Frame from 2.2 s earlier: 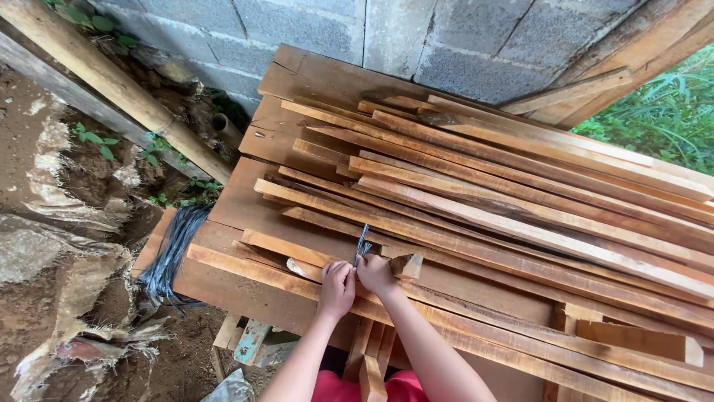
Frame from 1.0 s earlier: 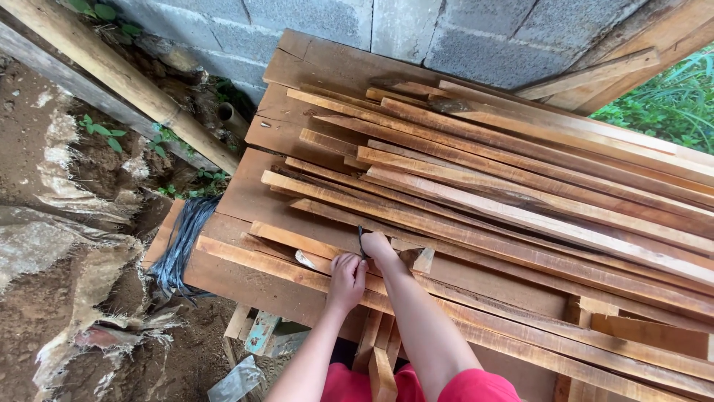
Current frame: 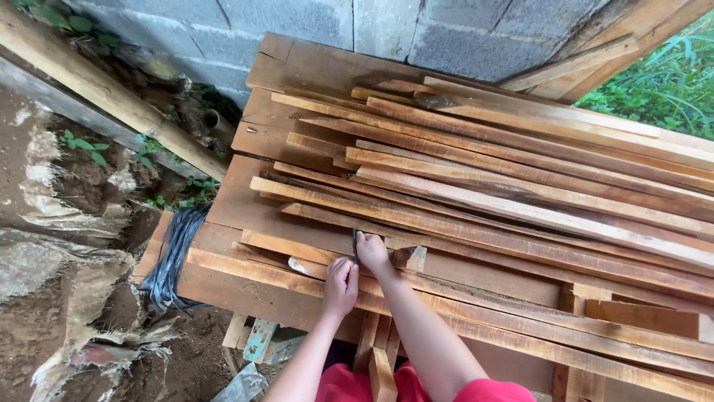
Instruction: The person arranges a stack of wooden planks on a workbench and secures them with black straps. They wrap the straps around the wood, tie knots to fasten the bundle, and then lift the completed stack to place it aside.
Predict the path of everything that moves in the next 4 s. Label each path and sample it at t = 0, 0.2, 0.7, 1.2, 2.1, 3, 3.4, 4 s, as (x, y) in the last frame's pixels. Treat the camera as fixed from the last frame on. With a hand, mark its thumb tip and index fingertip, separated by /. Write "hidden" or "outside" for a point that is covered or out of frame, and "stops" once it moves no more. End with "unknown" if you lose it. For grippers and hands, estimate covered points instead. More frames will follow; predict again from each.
left hand: (356, 264)/(355, 278) (356, 265)/(354, 279) (356, 266)/(355, 282) (350, 250)/(357, 257) (356, 255)/(356, 254) stops
right hand: (357, 234)/(357, 245) (360, 250)/(359, 258) (361, 259)/(361, 266) (358, 248)/(365, 243) (362, 245)/(359, 253) (361, 253)/(355, 250) (364, 259)/(364, 260) (358, 259)/(364, 258)

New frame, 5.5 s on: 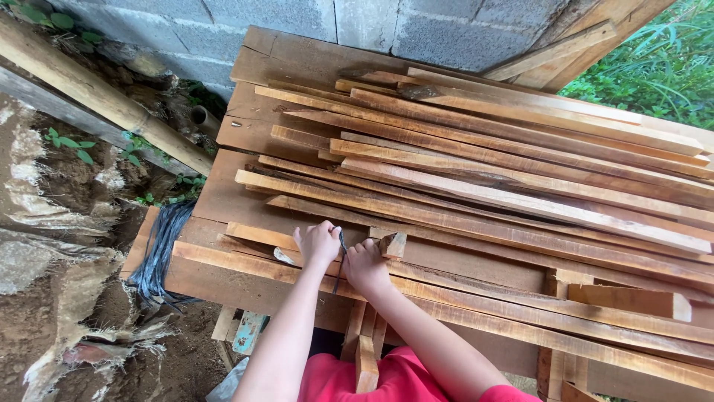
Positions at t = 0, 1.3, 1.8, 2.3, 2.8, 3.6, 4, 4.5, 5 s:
black strap: (341, 250) (348, 234) (347, 239) (333, 263) stops
black strap: hidden hidden hidden hidden hidden (159, 252) (151, 245) (207, 226) (325, 246)
left hand: (335, 231)/(333, 236) (350, 248)/(343, 249) (343, 253)/(342, 250) (252, 269)/(252, 259) (155, 264)/(159, 261) (156, 247)/(156, 248) (146, 247)/(144, 243) (203, 274)/(201, 268) (321, 268)/(321, 261)
right hand: (346, 258)/(351, 262) (346, 229)/(347, 230) (344, 239)/(346, 236) (296, 229)/(292, 223) (162, 248)/(163, 247) (139, 240)/(137, 240) (145, 237)/(146, 237) (199, 207)/(203, 208) (326, 249)/(324, 255)

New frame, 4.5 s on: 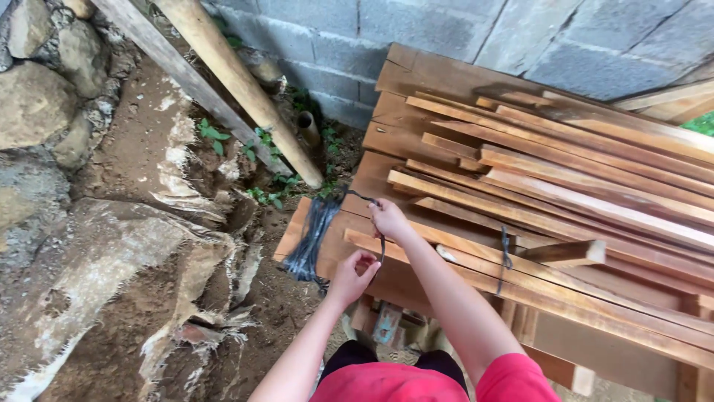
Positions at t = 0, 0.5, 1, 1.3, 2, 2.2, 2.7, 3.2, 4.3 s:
black strap: (379, 223) (511, 256) (621, 315) (669, 350) (679, 336) (677, 334) (689, 335) (656, 307) outside
bundle of wooden planks: (575, 301) (575, 301) (575, 301) (575, 301) (586, 348) (588, 352) (593, 359) (585, 360) (604, 358)
left hand: (378, 267)/(376, 261) (507, 277)/(502, 271) (595, 324)/(589, 316) (631, 363)/(619, 348) (623, 389)/(639, 338) (630, 395)/(647, 341) (634, 390)/(644, 341) (623, 391)/(641, 343) (661, 391)/(652, 347)
right hand: (371, 205)/(369, 207) (514, 260)/(505, 266) (626, 329)/(607, 323) (675, 360)/(654, 349) (672, 352)/(669, 347) (663, 350)/(660, 348) (675, 356)/(676, 352) outside/(705, 380) (629, 400)/(613, 390)

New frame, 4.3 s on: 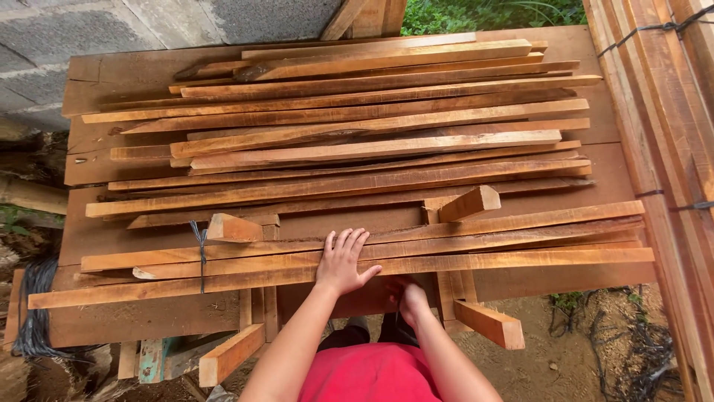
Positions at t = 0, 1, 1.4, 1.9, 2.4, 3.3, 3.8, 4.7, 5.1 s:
black strap: (395, 295) (340, 218) (394, 212) (389, 251) (390, 262) (400, 242) (396, 232) (398, 220) (398, 214)
left hand: (379, 269)/(367, 234) (385, 216)/(367, 229) (403, 230)/(393, 221) (397, 228)/(393, 224) (398, 240)/(391, 225) (392, 235)/(391, 218) (397, 237)/(398, 223) (388, 235)/(385, 213) (382, 229)/(382, 231)
right hand: (400, 280)/(395, 276) (424, 267)/(402, 256) (423, 267)/(402, 257) (415, 277)/(397, 286) (405, 275)/(404, 291) (409, 203)/(405, 224) (400, 162)/(387, 175) (400, 231)/(399, 229) (401, 229)/(402, 227)

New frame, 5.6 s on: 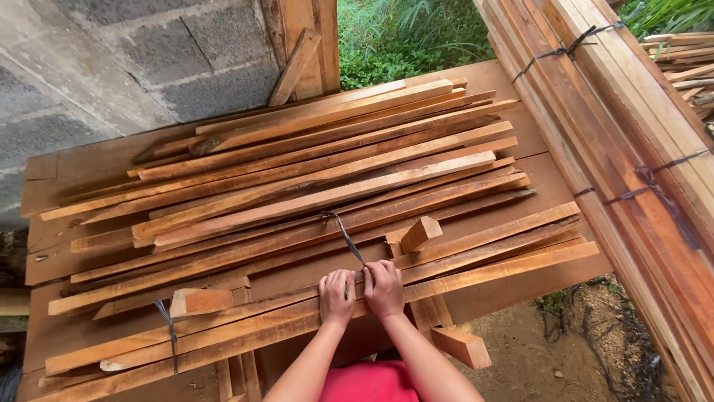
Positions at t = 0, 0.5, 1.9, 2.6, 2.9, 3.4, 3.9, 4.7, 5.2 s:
left hand: (354, 273)/(352, 282) (348, 259)/(349, 269) (358, 251)/(360, 262) (356, 260)/(358, 256) (359, 263)/(359, 260) (356, 256)/(353, 261) (351, 242)/(359, 252) (338, 241)/(348, 250) (336, 240)/(347, 248)
right hand: (364, 268)/(364, 268) (366, 266)/(367, 261) (359, 257)/(360, 265) (356, 257)/(360, 253) (365, 266)/(360, 262) (359, 270)/(358, 263) (365, 262)/(361, 272) stops

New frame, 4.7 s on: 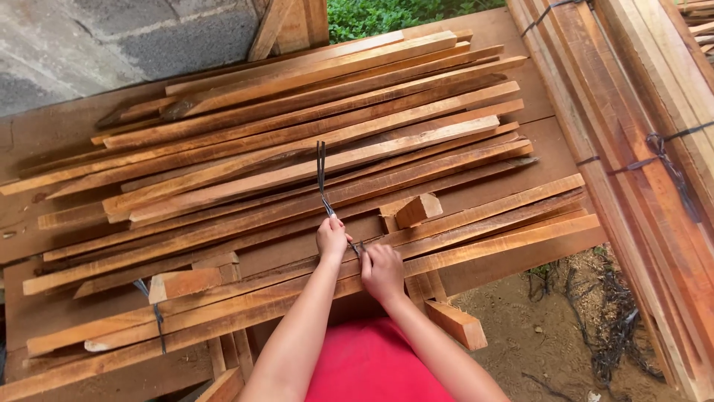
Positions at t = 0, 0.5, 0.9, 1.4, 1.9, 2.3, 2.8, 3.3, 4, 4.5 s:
left hand: (333, 218)/(343, 227) (330, 216)/(342, 224) (350, 237)/(354, 246) (350, 232)/(351, 245) (347, 229)/(357, 240) (351, 232)/(356, 235) (354, 236)/(358, 235) (349, 244)/(348, 254) (346, 238)/(347, 247) (350, 233)/(356, 244)
right hand: (364, 254)/(363, 257) (357, 249)/(360, 254) (364, 247)/(364, 254) (358, 270)/(361, 272) (357, 267)/(360, 272) (355, 255)/(356, 262) (358, 242)/(359, 254) (362, 242)/(363, 255) (359, 267)/(364, 278) (359, 267)/(362, 275)

